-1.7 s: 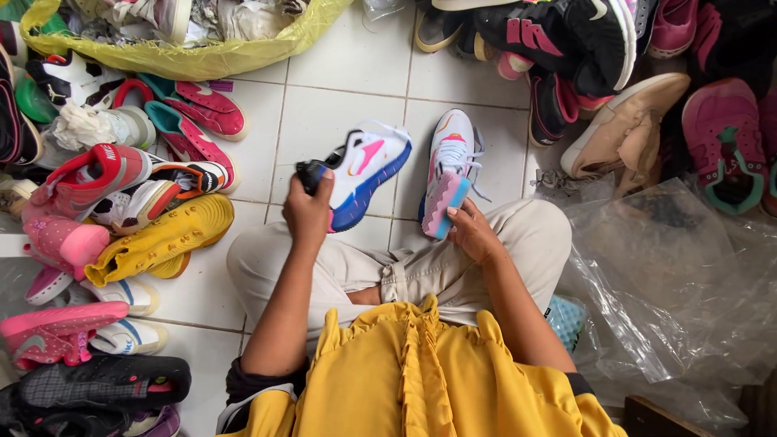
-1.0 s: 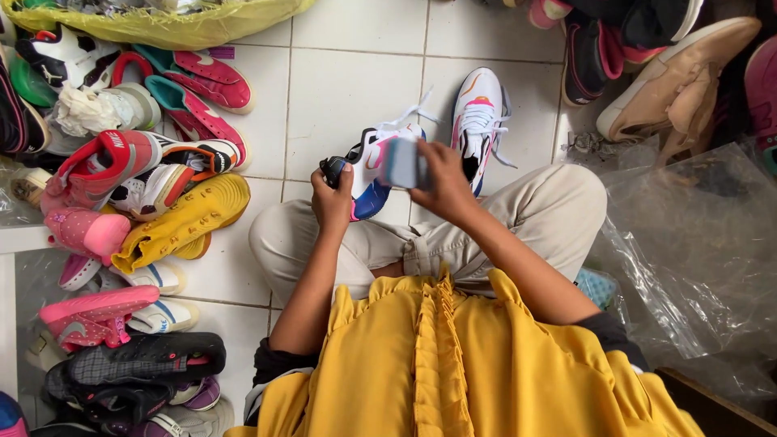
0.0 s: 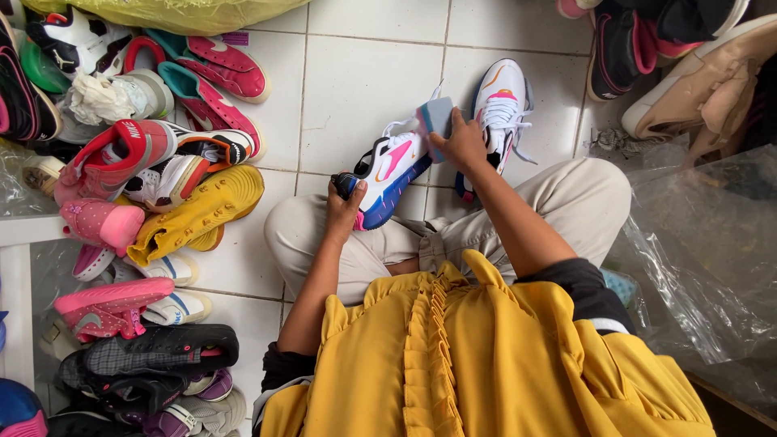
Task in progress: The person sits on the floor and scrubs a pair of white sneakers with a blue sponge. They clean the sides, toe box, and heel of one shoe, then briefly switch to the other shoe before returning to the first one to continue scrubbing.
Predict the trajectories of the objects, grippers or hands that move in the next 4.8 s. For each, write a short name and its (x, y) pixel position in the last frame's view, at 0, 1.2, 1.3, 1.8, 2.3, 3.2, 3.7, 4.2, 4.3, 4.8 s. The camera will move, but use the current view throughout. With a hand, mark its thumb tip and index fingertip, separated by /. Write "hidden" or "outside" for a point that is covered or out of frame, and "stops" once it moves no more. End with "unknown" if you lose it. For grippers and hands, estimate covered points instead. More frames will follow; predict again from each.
blue and pink sponge: (436, 125) (448, 132) (453, 134) (386, 177) (426, 133) (388, 201) (417, 132) (437, 135) (443, 143) (380, 210)
left hand: (367, 181)/(349, 174) (396, 209)/(387, 179) (402, 209)/(403, 192) (401, 223)/(406, 217) (402, 225)/(407, 217) (399, 221)/(406, 213) (395, 218)/(403, 206) (397, 213)/(401, 204) (391, 198)/(384, 186) (369, 193)/(369, 193)
right hand: (431, 135)/(453, 109) (445, 135)/(461, 114) (451, 146)/(462, 116) (398, 203)/(390, 164) (425, 146)/(438, 120) (405, 213)/(388, 161) (421, 156)/(430, 107) (430, 155)/(464, 117) (434, 159)/(470, 126) (399, 230)/(378, 196)

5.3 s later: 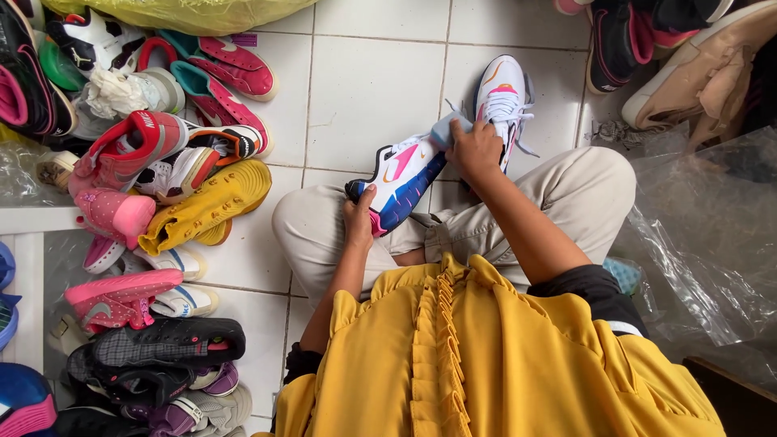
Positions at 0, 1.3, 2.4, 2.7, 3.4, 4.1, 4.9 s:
blue and pink sponge: (449, 131) (445, 122) (438, 124) (448, 121) (386, 187) (432, 133) (409, 162)
left hand: (379, 183)/(374, 187) (371, 182)/(367, 187) (388, 189)/(376, 184) (392, 196)/(375, 179) (410, 221)/(413, 220) (420, 223)/(417, 220) (419, 219)/(418, 213)
right hand: (450, 150)/(453, 122) (448, 138)/(455, 118) (442, 143)/(451, 129) (451, 128)/(463, 113) (396, 208)/(389, 174) (432, 144)/(442, 126) (412, 181)/(419, 149)

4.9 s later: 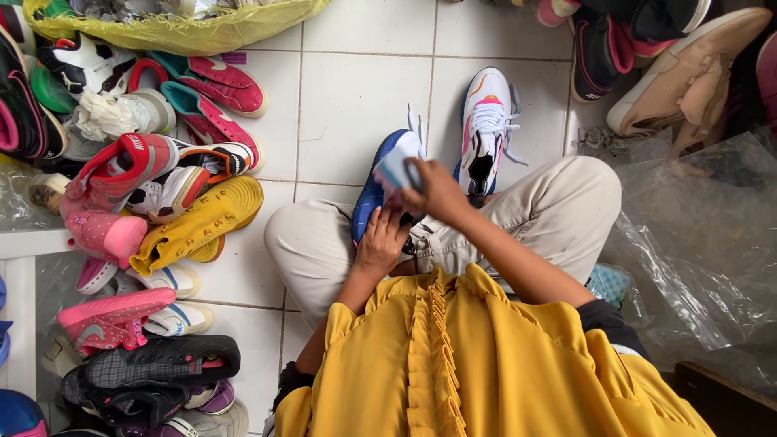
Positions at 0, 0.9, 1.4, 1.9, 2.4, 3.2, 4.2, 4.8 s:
white sneaker with blue sole and pink stripe: (386, 182) (379, 180) (375, 170) (397, 172) (386, 180) (383, 131) (387, 148) (387, 148)
white sneaker with blue sole and pink stripe: (484, 132) (484, 132) (484, 132) (484, 132) (484, 132) (484, 132) (490, 131) (490, 149)
blue and pink sponge: (397, 172) (410, 141) (444, 137) (388, 198) (429, 131) (500, 161) stops
left hand: (409, 229)/(408, 223) (398, 224)/(401, 217) (375, 201)/(363, 187) (372, 193)/(361, 188) (372, 192)/(361, 188) (396, 185)/(383, 175) (486, 204)/(468, 176) (461, 192)/(455, 191)
right hand: (401, 192)/(406, 159) (410, 156)/(422, 139) (443, 144)/(458, 123) (397, 219)/(393, 183) (428, 150)/(439, 123) (493, 180)/(504, 158) (496, 173)/(497, 157) (499, 176)/(499, 157)

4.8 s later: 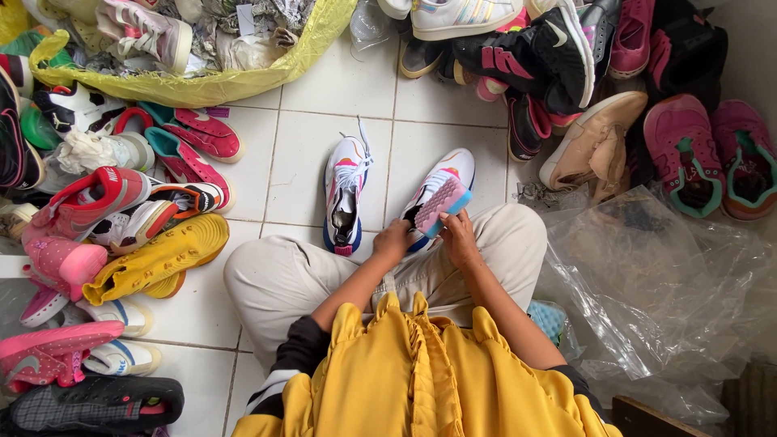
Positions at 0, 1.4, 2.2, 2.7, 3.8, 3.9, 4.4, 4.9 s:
white sneaker with blue sole and pink stripe: (437, 194) (369, 231) (372, 231) (374, 234) (363, 239) (361, 243) (363, 234) (358, 241)
blue and pink sponge: (443, 206) (395, 213) (416, 199) (423, 190) (411, 208) (407, 202) (363, 261) (400, 218)
left hand: (414, 233)/(409, 232) (329, 235)/(331, 231) (354, 253)/(325, 240) (369, 267)/(352, 242) (364, 279)/(365, 277) (363, 283)/(364, 280) (360, 283)/(360, 281) (356, 283)/(360, 279)
right hand: (440, 215)/(442, 199) (396, 229)/(402, 198) (413, 210)/(429, 189) (418, 200)/(439, 178) (410, 221)/(424, 200) (405, 219)/(420, 194) (378, 277)/(357, 238) (406, 239)/(411, 205)

